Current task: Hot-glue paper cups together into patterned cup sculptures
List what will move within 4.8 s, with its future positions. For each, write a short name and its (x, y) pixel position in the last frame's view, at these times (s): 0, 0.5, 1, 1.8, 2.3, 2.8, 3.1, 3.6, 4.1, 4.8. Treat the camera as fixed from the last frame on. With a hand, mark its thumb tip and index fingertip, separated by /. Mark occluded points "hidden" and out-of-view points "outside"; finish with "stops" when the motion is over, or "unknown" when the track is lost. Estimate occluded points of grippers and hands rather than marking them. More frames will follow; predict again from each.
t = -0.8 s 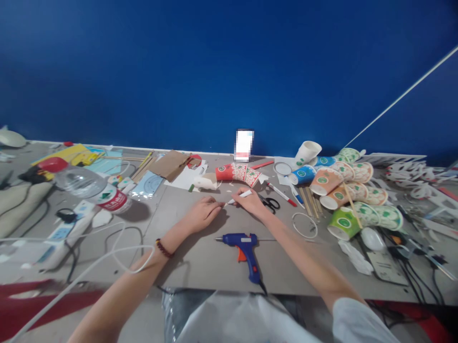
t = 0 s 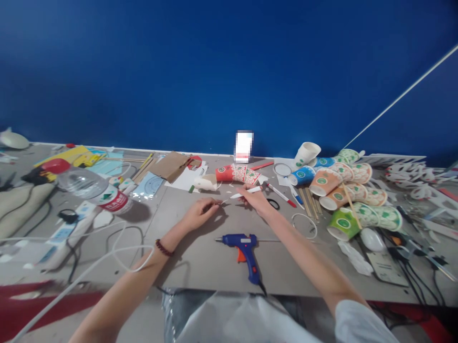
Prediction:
white marker pen: (246, 192) (241, 199) (241, 197) (233, 204) (246, 200) (281, 183) (274, 195) (273, 194) (275, 194) (278, 194)
left hand: (218, 205)/(221, 207) (221, 214)/(223, 211) (217, 206)/(214, 206) (219, 209)/(218, 207) (226, 205)/(224, 206) (223, 181)/(224, 173) (215, 181)/(216, 176) (213, 182)/(215, 177) (214, 182)/(215, 175) (229, 193)/(227, 176)
right hand: (234, 189)/(241, 194) (226, 196)/(229, 198) (229, 193)/(234, 196) (223, 208)/(225, 206) (230, 203)/(234, 203) (271, 184)/(273, 187) (281, 201)/(273, 197) (277, 199)/(272, 199) (266, 174)/(265, 184) (246, 188)/(246, 191)

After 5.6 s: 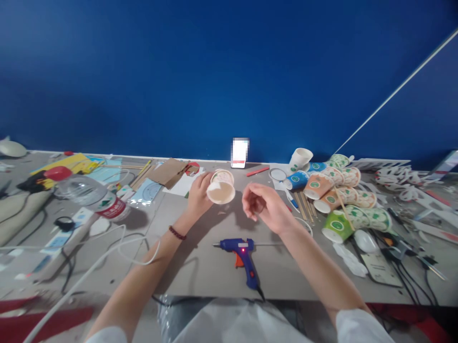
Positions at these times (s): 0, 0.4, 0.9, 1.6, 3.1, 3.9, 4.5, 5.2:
red patterned paper cup fish: (221, 186) (218, 180) (216, 181) (220, 183) (189, 202) (217, 234) (223, 192) (203, 186)
left hand: (219, 191)/(214, 174) (222, 188)/(219, 180) (219, 186)/(217, 181) (222, 190)/(222, 182) (192, 200)/(203, 195) (219, 235)/(237, 230) (225, 204)/(219, 193) (209, 190)/(200, 180)
right hand: (249, 188)/(246, 200) (238, 195)/(239, 175) (248, 237)/(260, 247) (242, 259)/(253, 269) (247, 254)/(258, 270) (257, 215)/(257, 221) (258, 208)/(260, 212) (246, 264)/(257, 278)

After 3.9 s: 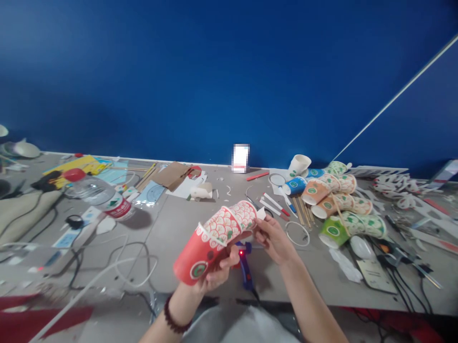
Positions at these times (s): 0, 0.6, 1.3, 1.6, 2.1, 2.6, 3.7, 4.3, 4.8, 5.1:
red patterned paper cup fish: (217, 235) (224, 195) (204, 189) (206, 188) (203, 187) (211, 190) (213, 198) stops
blue hot glue gun: (243, 255) (243, 255) (243, 255) (241, 252) (242, 250) (269, 237) (248, 226) stops
left hand: (218, 237)/(235, 232) (225, 207)/(220, 196) (210, 193)/(202, 184) (211, 194)/(203, 184) (207, 191)/(203, 184) (208, 193)/(214, 188) (207, 197)/(220, 195) stops
right hand: (255, 218)/(255, 224) (256, 212)/(258, 216) (244, 266)/(255, 281) (240, 264)/(247, 269) (243, 262)/(247, 268) (260, 249)/(262, 252) (236, 234)/(237, 241) (238, 234)/(240, 244) (239, 235)/(240, 243) (238, 237)/(242, 247)

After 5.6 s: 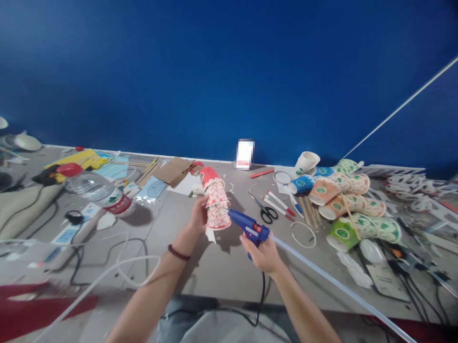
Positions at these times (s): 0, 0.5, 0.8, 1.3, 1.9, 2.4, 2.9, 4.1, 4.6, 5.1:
red patterned paper cup fish: (215, 195) (214, 195) (214, 194) (213, 194) (211, 193) (210, 192) (210, 192) (220, 207) stops
left hand: (210, 197)/(223, 192) (209, 196)/(222, 191) (208, 195)/(222, 192) (207, 194)/(221, 192) (207, 194)/(218, 193) (208, 194)/(214, 188) (208, 193)/(214, 189) (216, 194)/(233, 200) (214, 194)/(233, 201) (214, 193)/(227, 194)
right hand: (242, 236)/(249, 250) (242, 237)/(247, 249) (240, 238)/(248, 252) (238, 241)/(244, 252) (238, 238)/(236, 237) (238, 238)/(236, 232) (242, 235)/(240, 230) (241, 239)/(239, 236) stops

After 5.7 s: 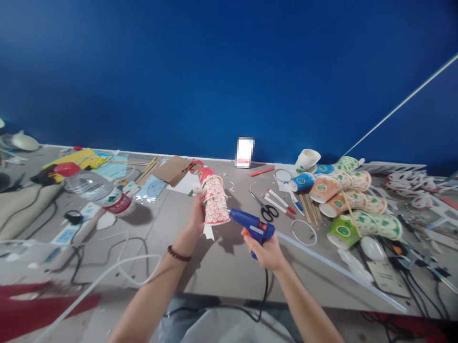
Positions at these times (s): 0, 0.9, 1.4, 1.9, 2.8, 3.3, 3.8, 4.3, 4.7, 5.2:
red patterned paper cup fish: (214, 193) (213, 193) (212, 193) (210, 192) (207, 190) (205, 192) (202, 189) (190, 182) (188, 183) (192, 183)
blue hot glue gun: (256, 228) (255, 228) (255, 228) (252, 228) (248, 229) (242, 227) (260, 220) (263, 225) (243, 242) (237, 245)
right hand: (242, 236)/(244, 236) (242, 238)/(247, 245) (243, 238)/(246, 244) (241, 240)/(241, 240) (242, 238)/(238, 236) (241, 236)/(239, 234) (247, 226)/(244, 224) (263, 224)/(256, 240) (246, 239)/(246, 262) (239, 240)/(241, 259)

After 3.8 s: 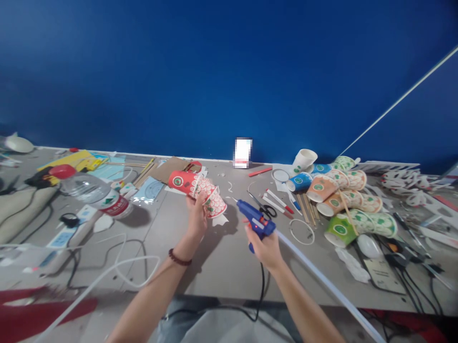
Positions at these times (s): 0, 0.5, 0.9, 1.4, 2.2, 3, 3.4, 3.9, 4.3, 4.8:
red patterned paper cup fish: (200, 190) (188, 183) (186, 184) (191, 184) (191, 182) (191, 185) (191, 185) (190, 184) (195, 185) (201, 188)
blue hot glue gun: (258, 220) (262, 225) (242, 243) (236, 246) (236, 250) stops
small red paper piece: hidden hidden hidden hidden hidden (222, 214) (221, 212) (219, 207) (222, 196) (220, 193)
left hand: (205, 190)/(198, 186) (186, 182)/(190, 178) (183, 182)/(187, 179) (182, 179)/(192, 176) (185, 181)/(193, 177) (186, 183)/(192, 178) (186, 182)/(192, 176) (185, 181)/(189, 175) (192, 185)/(197, 182) (199, 188)/(201, 184)
right hand: (246, 226)/(242, 224) (262, 224)/(255, 241) (245, 239)/(245, 262) (238, 241)/(240, 259) (233, 217)/(230, 219) (227, 215)/(222, 217) (223, 214)/(219, 215) (224, 210)/(218, 210) (222, 198)/(223, 196) (222, 197)/(221, 195)

